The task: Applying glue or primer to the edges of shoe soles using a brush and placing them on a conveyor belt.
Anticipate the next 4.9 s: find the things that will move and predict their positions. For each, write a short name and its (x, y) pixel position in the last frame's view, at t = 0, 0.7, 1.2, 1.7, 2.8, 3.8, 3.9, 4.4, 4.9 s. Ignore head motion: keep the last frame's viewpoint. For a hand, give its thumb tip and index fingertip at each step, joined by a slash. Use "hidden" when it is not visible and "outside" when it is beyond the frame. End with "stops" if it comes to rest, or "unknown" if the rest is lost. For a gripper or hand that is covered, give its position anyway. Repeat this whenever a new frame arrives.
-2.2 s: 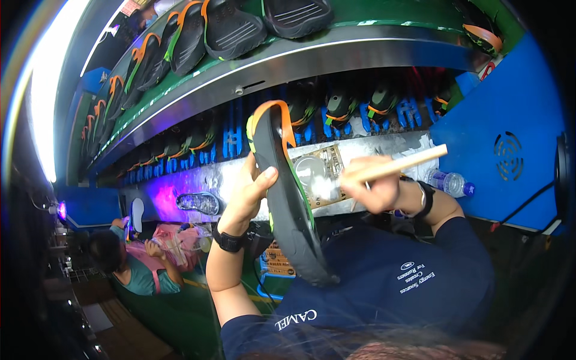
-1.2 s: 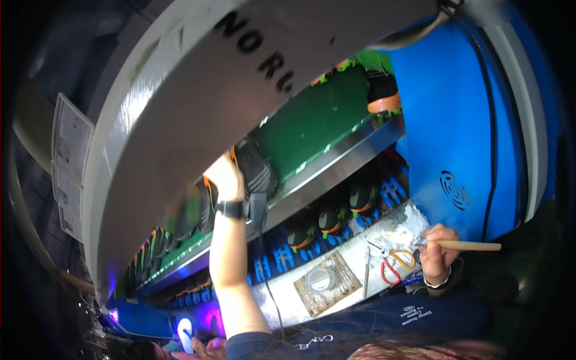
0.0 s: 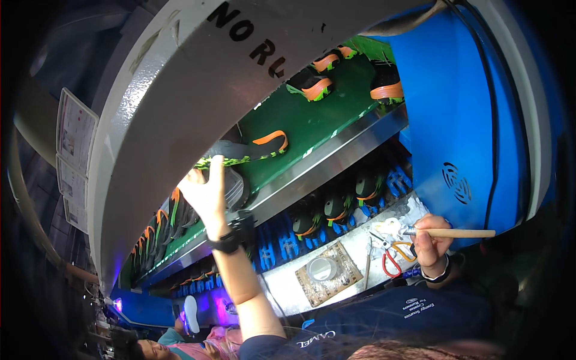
wooden-handled glue brush: (443, 233) (413, 229) (335, 250) (328, 247) (328, 263) (338, 257) (335, 254) (324, 252) (315, 259)
black sole with orange heel: (239, 151) (261, 245) (306, 315) (253, 303) (260, 269) (250, 264) (249, 265) (258, 263) (272, 266)
left hand: (221, 159)/(180, 152) (236, 237)/(234, 221) (297, 327)/(312, 305) (250, 319)/(250, 303) (271, 296)/(256, 272) (272, 290)/(263, 278) (272, 290)/(261, 276) (266, 288)/(256, 267) (277, 292)/(271, 268)
right hand: (418, 236)/(420, 225) (393, 232)/(392, 224) (329, 260)/(332, 259) (318, 259)/(318, 257) (315, 281)/(313, 278) (323, 278)/(319, 275) (320, 274)/(318, 272) (307, 266)/(305, 264) (296, 268)/(295, 267)

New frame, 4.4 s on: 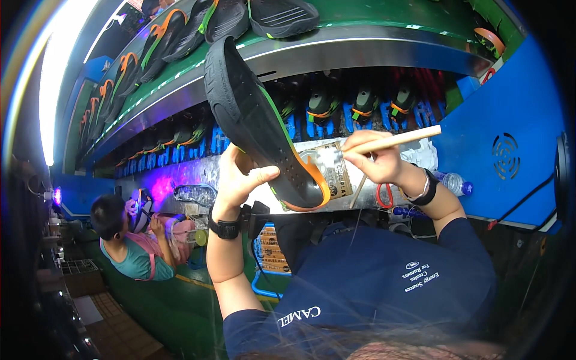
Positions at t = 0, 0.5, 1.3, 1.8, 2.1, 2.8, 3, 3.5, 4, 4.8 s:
wooden-handled glue brush: (383, 144) (373, 149) (371, 180) (488, 199) (515, 260) (504, 240) (500, 219) (495, 210) (491, 211) (337, 152)
black sole with orange heel: (263, 130) (284, 141) (285, 141) (341, 112) (467, 28) (461, 7) stops
black sole with orange heel: (283, 16) (283, 16) (283, 16) (283, 16) (283, 16) (283, 16) (283, 16) (240, 7) outside (240, 209)
left hand: (277, 171)/(264, 134) (294, 182)/(287, 142) (300, 187)/(287, 144) (325, 142)/(321, 84) (458, 14)/(472, 33) outside outside/(263, 3) outside outside (217, 219)/(242, 189)
right hand: (347, 155)/(347, 151) (335, 152)/(336, 149) (335, 174)/(339, 171) (464, 193)/(472, 185) (514, 262)/(518, 249) (502, 233)/(502, 227) (495, 216)/(495, 205) (487, 204)/(487, 192) (484, 207)/(486, 196) (327, 161)/(328, 158)

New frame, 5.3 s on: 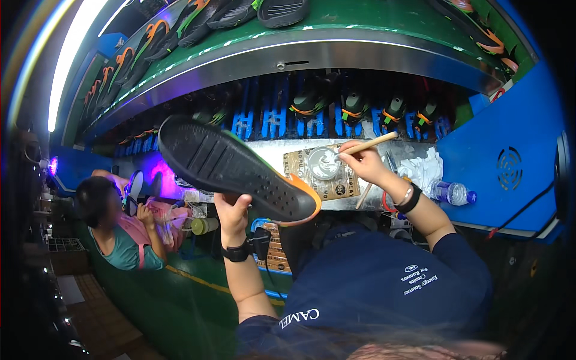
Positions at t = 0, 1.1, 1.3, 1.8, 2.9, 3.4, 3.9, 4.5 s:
wooden-handled glue brush: (360, 148) (388, 157) (389, 154) (389, 165) (406, 188) (510, 217) (505, 226) (491, 216)
black sole with orange heel: (239, 171) (254, 126) (284, 118) (300, 128) (342, 100) (456, 42) (476, 23) (478, 35)
black sole with orange heel: outside outside outside outside outside outside outside (321, 43)
left hand: (245, 197)/(234, 171) (299, 179)/(289, 156) (303, 168)/(288, 129) (306, 161)/(292, 126) (341, 141)/(324, 97) (404, 14)/(422, 36) (443, 2)/(443, 10) outside
right hand: (340, 157)/(341, 155) (359, 177)/(357, 171) (361, 165)/(360, 161) (358, 166)/(361, 165) (378, 177)/(382, 172) (504, 213)/(504, 203) (499, 214)/(501, 208) (483, 204)/(484, 198)

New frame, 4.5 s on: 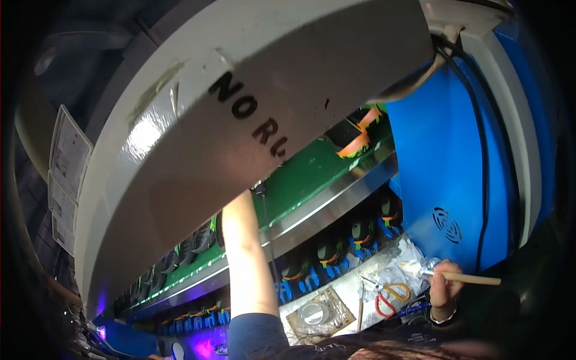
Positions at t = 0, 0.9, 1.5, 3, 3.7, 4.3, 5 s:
wooden-handled glue brush: (453, 276) (322, 294) (319, 292) (320, 303) (318, 319) (319, 299) (395, 275)
black sole with orange heel: (248, 261) (244, 352) (262, 353) (271, 351) (271, 338) (267, 340) (235, 309)
left hand: (251, 158)/(255, 161) (235, 357)/(239, 338) (255, 342)/(270, 336) (264, 335)/(279, 327) (268, 322)/(269, 306) (262, 321)/(276, 313) (222, 295)/(241, 283)
right hand: (434, 278)/(436, 270) (314, 303)/(317, 301) (306, 304)/(305, 301) (305, 316)/(304, 314) (300, 332)/(301, 331) (300, 309)/(299, 307) (379, 278)/(381, 267)

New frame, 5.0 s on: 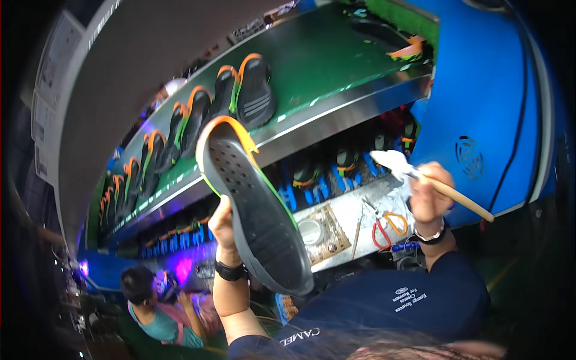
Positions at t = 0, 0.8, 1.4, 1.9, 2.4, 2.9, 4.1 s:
wooden-handled glue brush: (434, 184) (474, 218) (461, 204) (448, 205) (331, 215) (328, 213) (340, 216)
black sole with orange heel: (254, 205) (398, 34) (398, 34) (398, 34) hidden hidden hidden
black sole with orange heel: (255, 90) (255, 90) (254, 81) (231, 103) (237, 244) (236, 254) (237, 212)
left hand: (226, 195)/(249, 180) (355, 39)/(345, 43) (268, 98)/(223, 94) (250, 102)/(227, 92) (215, 257)/(233, 228) (243, 271)/(237, 255) (271, 245)/(250, 226)
right hand: (418, 184)/(420, 172) (458, 210)/(461, 203) (443, 199)/(444, 190) (425, 202)/(427, 194) (323, 223)/(323, 220) (320, 222)/(320, 220) (320, 238)/(317, 234)

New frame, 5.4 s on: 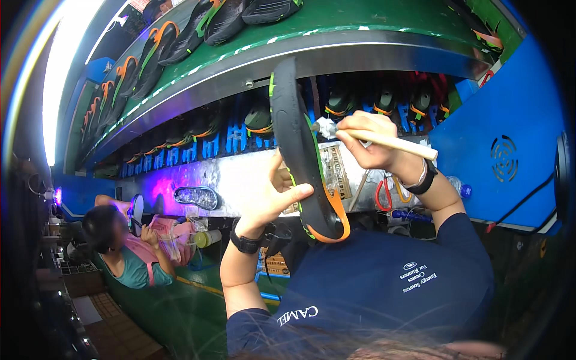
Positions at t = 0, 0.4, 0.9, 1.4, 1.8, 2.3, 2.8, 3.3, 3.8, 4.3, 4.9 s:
wooden-handled glue brush: (378, 139) (379, 142) (386, 192) (438, 172) (506, 241) (498, 226) (491, 210) (479, 215) (369, 155) (334, 158) (359, 146)
black sole with orange heel: (304, 153) (310, 153) (307, 125) (353, 96) outside (464, 23) stops
black sole with orange heel: (270, 9) (270, 9) (270, 9) (270, 9) (270, 9) outside (318, 0) (315, 3) (252, 189) (227, 233) (275, 220)
left hand: (312, 188)/(296, 141) (316, 189)/(297, 140) (315, 161)/(294, 113) (353, 129)/(338, 86) outside (303, 7)/(260, 2) (294, 47)/(283, 41) outside (231, 190)/(236, 168) (196, 227)/(215, 193) (248, 194)/(270, 191)
right hand: (342, 134)/(343, 134) (342, 136)/(344, 134) (360, 191)/(363, 189) (408, 180)/(409, 181) (500, 239)/(503, 229) (489, 215)/(490, 207) (479, 199)/(482, 191) (466, 205)/(469, 198) (349, 161)/(351, 159) (326, 164)/(328, 164) (332, 155)/(332, 151)

